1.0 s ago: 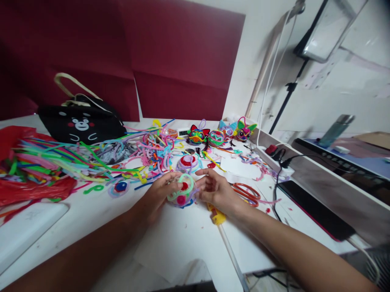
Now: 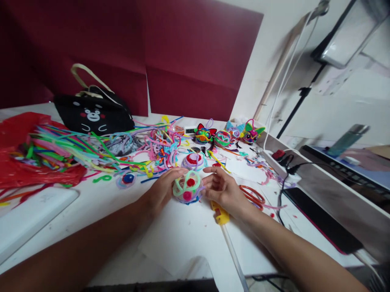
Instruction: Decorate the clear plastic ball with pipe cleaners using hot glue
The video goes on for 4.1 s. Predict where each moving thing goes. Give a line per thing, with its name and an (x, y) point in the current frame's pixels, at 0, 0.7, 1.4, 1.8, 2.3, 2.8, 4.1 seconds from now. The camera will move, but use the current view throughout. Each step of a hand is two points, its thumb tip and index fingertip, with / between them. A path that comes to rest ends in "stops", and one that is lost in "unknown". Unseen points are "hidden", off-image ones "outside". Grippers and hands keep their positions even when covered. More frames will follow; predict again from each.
plastic ball with pale green pipe cleaner face: (188, 187) (193, 179) (193, 181) (193, 182) (191, 185) (191, 217) (191, 215)
small red pipe cleaner coil: (191, 182) (196, 175) (197, 174) (196, 177) (193, 178) (197, 208) (199, 204)
left hand: (186, 171)/(189, 171) (192, 180)/(188, 162) (197, 203)/(189, 162) (195, 201)/(191, 167) (195, 202)/(190, 171) (186, 239)/(192, 198) (191, 180)/(194, 180)
right hand: (203, 196)/(204, 174) (205, 187)/(209, 168) (207, 190)/(211, 169) (206, 189)/(209, 170) (212, 189)/(213, 166) (214, 183)/(217, 164) (214, 184)/(215, 167)

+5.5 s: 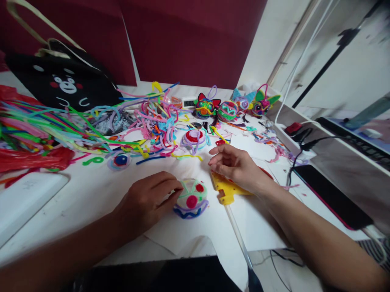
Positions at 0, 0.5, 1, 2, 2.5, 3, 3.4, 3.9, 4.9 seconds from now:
left hand: (178, 190)/(184, 190) (174, 191)/(184, 188) (175, 193)/(183, 188) (178, 192)/(183, 190) (177, 194)/(183, 189) (175, 193)/(182, 189) (176, 193)/(185, 191) (177, 195)/(185, 192) (164, 178)/(170, 176)
right hand: (213, 172)/(212, 156) (211, 172)/(212, 157) (236, 147)/(239, 135) (234, 150)/(231, 143) (230, 155)/(225, 150) (228, 156)/(221, 153) (228, 158)/(220, 155) (227, 159)/(218, 157) (230, 155)/(224, 149)

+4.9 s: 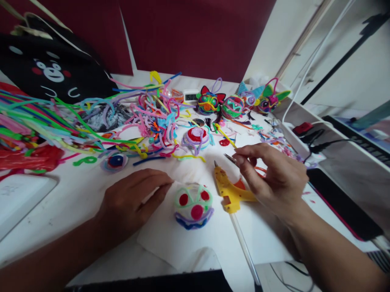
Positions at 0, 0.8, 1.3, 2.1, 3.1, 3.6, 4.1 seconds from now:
yellow hot glue gun: (229, 193) (229, 193) (229, 193) (229, 193) (229, 193) (226, 189) (233, 183)
left hand: (164, 185)/(171, 183) (157, 160)/(159, 160) (158, 159)/(162, 157) (155, 157)/(158, 156) (157, 162)/(159, 159) (155, 163)/(155, 162) (155, 163)/(154, 163)
right hand: (241, 162)/(236, 157) (261, 140)/(255, 138) (255, 142)/(248, 137) (244, 149)/(235, 144) (250, 173)/(241, 168) (242, 198)/(228, 183) (251, 201)/(244, 182)

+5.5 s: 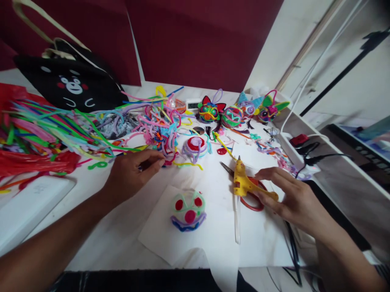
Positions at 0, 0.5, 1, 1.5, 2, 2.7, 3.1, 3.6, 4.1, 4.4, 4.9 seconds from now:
yellow hot glue gun: (245, 182) (241, 178) (241, 178) (241, 178) (242, 178) (245, 177) (267, 181) (262, 199) (269, 207) (276, 227) (251, 231)
small red pipe cleaner coil: (198, 202) (198, 202) (198, 202) (198, 202) (198, 202) (198, 202) (198, 202) (198, 202) (198, 202) (202, 198) (198, 185)
left hand: (162, 161)/(163, 160) (169, 161)/(168, 162) (166, 163)/(166, 166) (145, 152)/(155, 144) (153, 157)/(163, 151) (165, 163)/(171, 163) (180, 182)/(187, 178) (196, 193)/(200, 198) (201, 196)/(196, 198) (203, 195)/(196, 198) (190, 185)/(194, 185)
right hand: (259, 192)/(255, 181) (248, 175)/(243, 173) (243, 185)/(238, 183) (248, 182)/(243, 179) (255, 188)/(249, 176) (249, 190)/(248, 177) (269, 200)/(264, 182) (265, 222)/(254, 199) (270, 232)/(255, 207) (287, 263)/(261, 219) (267, 272)/(242, 243)

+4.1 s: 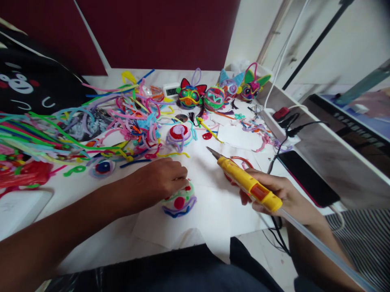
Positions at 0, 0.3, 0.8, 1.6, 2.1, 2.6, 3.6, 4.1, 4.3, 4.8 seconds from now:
yellow hot glue gun: (249, 182) (255, 199) (234, 207) (222, 206) (222, 205) (223, 204) (224, 202) (230, 203) (236, 204) (247, 204)
small red pipe cleaner coil: (188, 188) (188, 185) (182, 174) (179, 175) (179, 176) (179, 177) (180, 178) (184, 182) (186, 184) (188, 187)
left hand: (186, 184)/(183, 187) (187, 182)/(182, 186) (173, 175)/(178, 174) (170, 177)/(176, 176) (171, 177)/(176, 175) (171, 179)/(175, 176) (172, 180)/(177, 179) (176, 186)/(181, 182) (179, 185)/(184, 185) (182, 190)/(184, 191)
right hand: (250, 204)/(237, 184) (264, 228)/(242, 194) (248, 238)/(227, 218) (235, 234)/(223, 219) (235, 230)/(222, 217) (236, 229)/(221, 216) (237, 227)/(217, 207) (247, 232)/(223, 214) (253, 233)/(227, 212) (263, 233)/(237, 211)

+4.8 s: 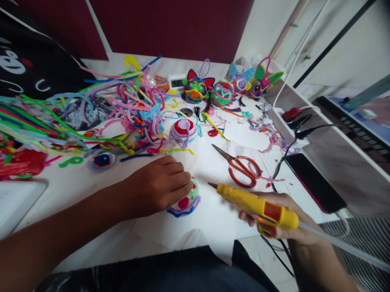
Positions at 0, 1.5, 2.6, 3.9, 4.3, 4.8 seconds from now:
yellow hot glue gun: (257, 208) (256, 203) (235, 219) (211, 225) stops
left hand: (188, 189)/(190, 191) (179, 201)/(197, 190) (165, 195)/(171, 192) (163, 191)/(165, 191) stops
right hand: (276, 240)/(245, 214) (273, 234)/(239, 207) (248, 271)/(223, 226) (221, 257)/(207, 233) (218, 254)/(207, 232) (217, 255)/(210, 235)

